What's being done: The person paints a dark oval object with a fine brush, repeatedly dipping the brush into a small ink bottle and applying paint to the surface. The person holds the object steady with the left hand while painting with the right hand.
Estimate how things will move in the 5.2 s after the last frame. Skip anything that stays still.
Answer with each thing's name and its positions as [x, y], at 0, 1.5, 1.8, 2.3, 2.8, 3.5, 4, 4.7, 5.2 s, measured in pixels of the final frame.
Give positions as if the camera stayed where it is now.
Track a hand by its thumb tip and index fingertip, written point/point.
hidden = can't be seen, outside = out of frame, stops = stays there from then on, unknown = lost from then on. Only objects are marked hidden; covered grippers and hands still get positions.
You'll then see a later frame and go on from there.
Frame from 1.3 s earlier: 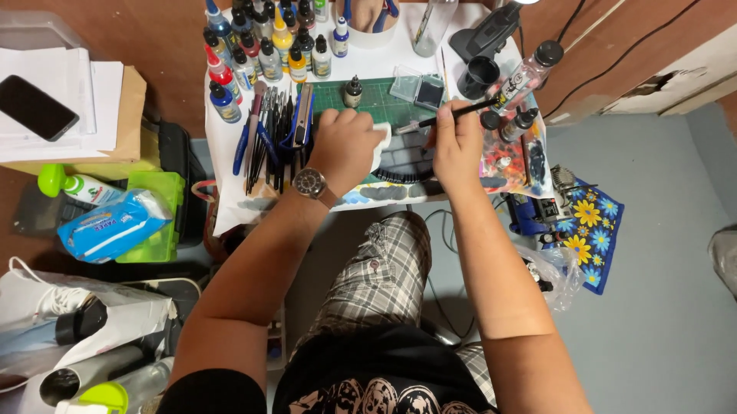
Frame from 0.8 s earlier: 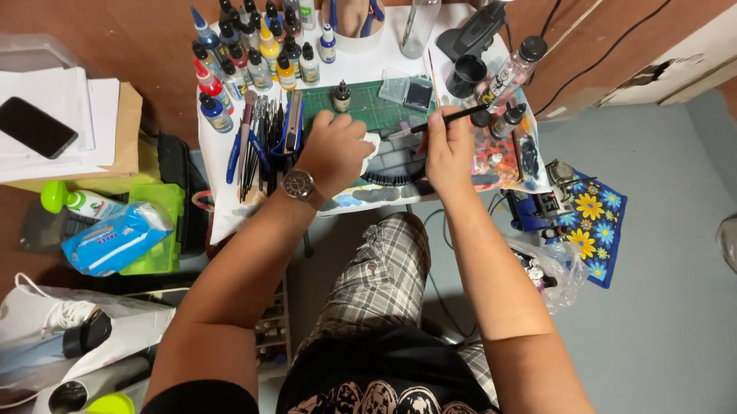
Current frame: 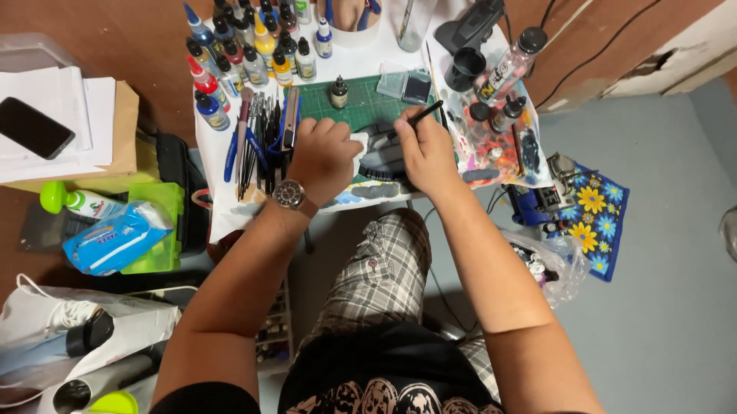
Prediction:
black-handled paintbrush: [411, 121] [460, 123] [457, 125] [458, 126] [459, 126] [413, 102] [401, 102] [456, 119] [454, 125]
crumpled white tissue: [358, 147] [380, 144] [390, 141] [375, 145] [390, 131] [349, 148] [351, 145] [386, 132] [374, 128]
left hand: [340, 149]/[351, 153] [371, 138]/[376, 147] [388, 129]/[380, 147] [371, 136]/[363, 151] [382, 127]/[379, 140] [340, 152]/[350, 134] [343, 150]/[352, 133] [378, 133]/[372, 145] [369, 135]/[363, 145]
right hand: [398, 120]/[399, 124] [470, 117]/[457, 117] [471, 120]/[457, 117] [468, 120]/[456, 119] [470, 123]/[457, 120] [401, 102]/[402, 104] [391, 104]/[392, 109] [464, 116]/[452, 113] [459, 120]/[449, 116]

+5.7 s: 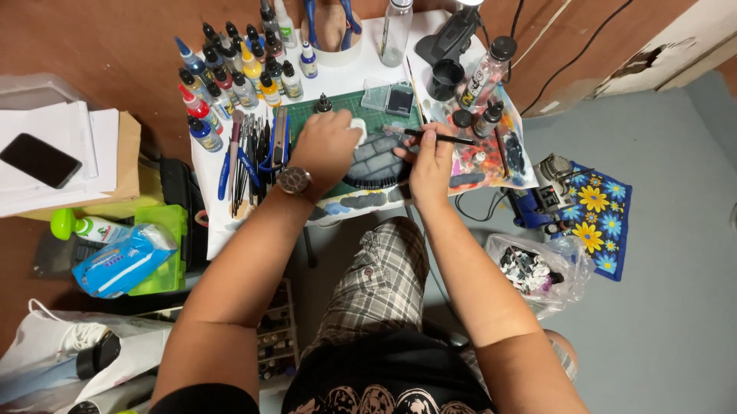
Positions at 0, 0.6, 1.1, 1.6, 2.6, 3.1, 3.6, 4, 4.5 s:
black-handled paintbrush: [432, 136] [430, 137] [437, 133] [390, 112] [377, 124] [422, 126] [417, 127] [376, 131] [366, 130]
crumpled white tissue: [358, 130] [372, 145] [371, 130] [338, 161] [339, 158] [359, 151] [336, 151] [336, 158] [331, 157]
left hand: [358, 141]/[352, 148] [366, 145]/[363, 155] [365, 137]/[367, 141] [331, 166]/[340, 154] [333, 168]/[340, 155] [348, 158]/[350, 164] [326, 158]/[335, 160] [322, 166]/[328, 172] [316, 165]/[324, 170]
right hand: [435, 131]/[425, 127] [434, 134]/[425, 129] [440, 130]/[431, 125] [383, 108]/[382, 115] [372, 119]/[372, 122] [431, 121]/[421, 121] [417, 120]/[411, 125] [367, 131]/[368, 135] [356, 131]/[357, 137]

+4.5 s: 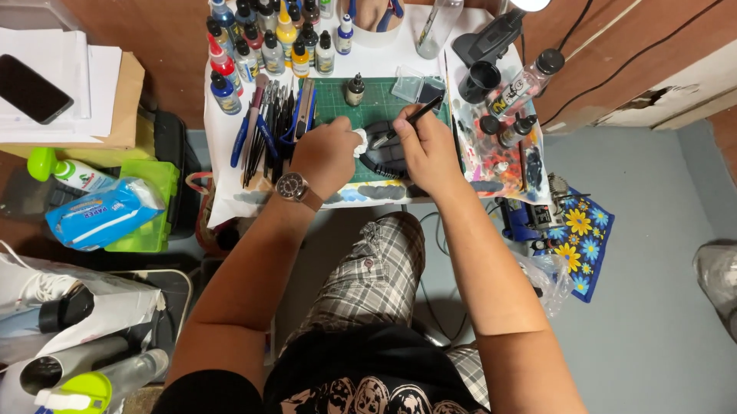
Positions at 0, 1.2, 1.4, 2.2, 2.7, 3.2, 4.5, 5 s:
black-handled paintbrush: [409, 121] [424, 124] [426, 128] [419, 140] [457, 140] [460, 140] [465, 152] [461, 152]
crumpled white tissue: [360, 141] [363, 144] [363, 142] [363, 144] [386, 147] [398, 153] [390, 163] [380, 153]
left hand: [344, 147]/[351, 154] [348, 145]/[352, 155] [347, 145]/[349, 155] [349, 144]/[350, 154] [373, 149]/[370, 159] [394, 153]/[380, 164] [384, 155]/[378, 167] [365, 151]/[366, 161]
right hand: [399, 120]/[398, 126] [413, 122]/[413, 126] [419, 124]/[417, 129] [411, 135]/[409, 140] [467, 135]/[455, 133] [472, 139]/[460, 134] [476, 153]/[467, 144] [471, 154]/[464, 144]

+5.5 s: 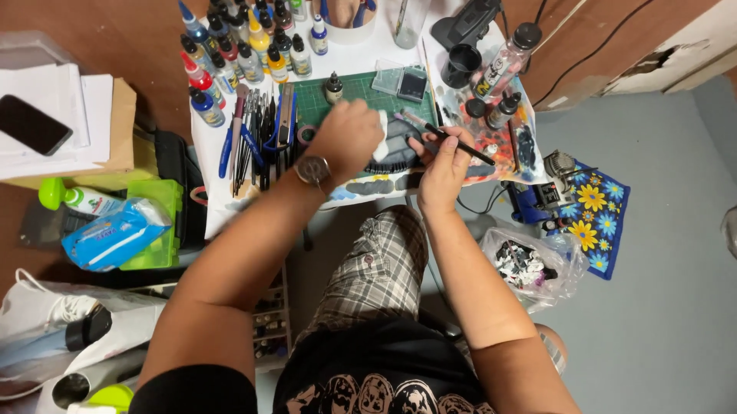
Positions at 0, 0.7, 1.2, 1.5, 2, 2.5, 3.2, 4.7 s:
black-handled paintbrush: [446, 138] [445, 139] [445, 138] [445, 138] [448, 76] [437, 66] [436, 61] [452, 75]
crumpled white tissue: [380, 136] [359, 136] [366, 148] [357, 143] [348, 138] stops
left hand: [374, 121]/[368, 132] [353, 133]/[356, 142] [360, 146]/[360, 153] [350, 146]/[352, 153] [341, 144]/[346, 152] [338, 146]/[345, 152] [337, 155]/[349, 151] [342, 146]/[346, 152]
right hand: [457, 142]/[450, 132] [462, 142]/[453, 134] [460, 142]/[451, 133] [461, 137]/[450, 130] [449, 69]/[448, 73] [438, 60]/[434, 62] [433, 58]/[432, 62] [448, 70]/[447, 72]

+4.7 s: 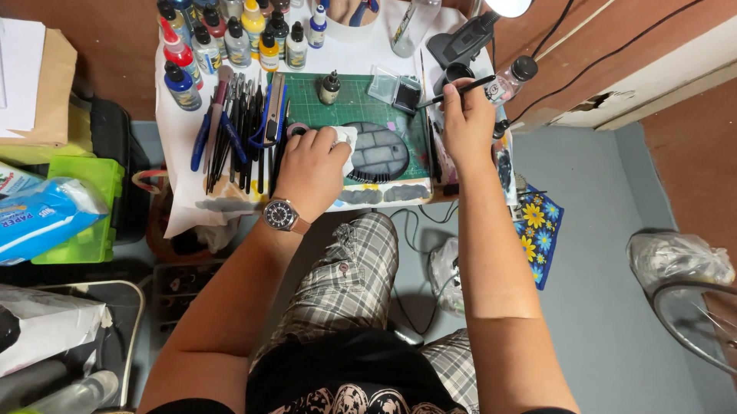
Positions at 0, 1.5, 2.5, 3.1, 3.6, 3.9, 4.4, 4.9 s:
black-handled paintbrush: [454, 93] [492, 135] [523, 257] [540, 266] [539, 267] [533, 269] [550, 233] [573, 263]
crumpled white tissue: [346, 146] [359, 144] [463, 225] [462, 229] [464, 247] [459, 250] [425, 203] [460, 212]
left hand: [336, 151]/[339, 158] [356, 155]/[362, 143] [460, 233]/[465, 217] [462, 240]/[468, 217] [466, 251]/[471, 238] [461, 246]/[462, 246] [427, 208]/[425, 194] [458, 215]/[472, 218]
right hand: [451, 88]/[449, 89] [491, 130]/[485, 127] [527, 255]/[523, 251] [540, 264]/[537, 260] [536, 262]/[531, 262] [526, 262]/[520, 260] [557, 231]/[545, 228] [583, 264]/[576, 255]

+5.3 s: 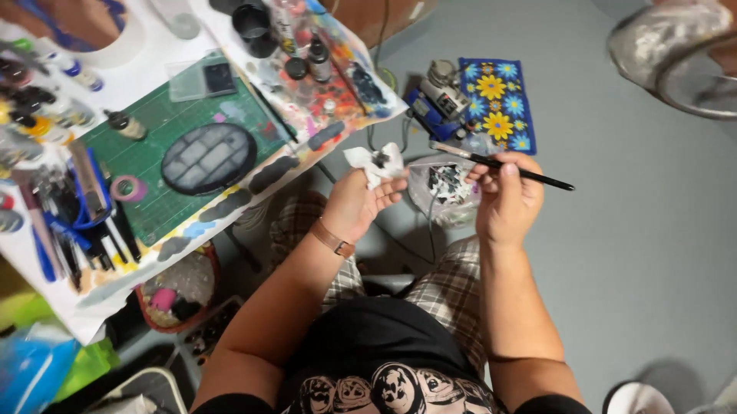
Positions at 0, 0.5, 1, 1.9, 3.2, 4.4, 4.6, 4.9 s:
black-handled paintbrush: [502, 167] [320, 117] [200, 86] [210, 95] [273, 85] [273, 94] stops
crumpled white tissue: [375, 163] [164, 183] [143, 171] [158, 171] [212, 141] [218, 124] [213, 133] [212, 134]
left hand: [372, 169]/[392, 167] [139, 187]/[153, 174] [133, 185]/[127, 166] [142, 181]/[140, 165] [200, 120]/[200, 136] [200, 123]/[207, 124] [190, 128]/[196, 135] [195, 138]/[199, 140]
right hand: [509, 166]/[502, 158] [313, 112]/[311, 111] [184, 96]/[200, 96] [199, 102]/[214, 104] [259, 78]/[259, 83] [266, 89]/[265, 94] stops

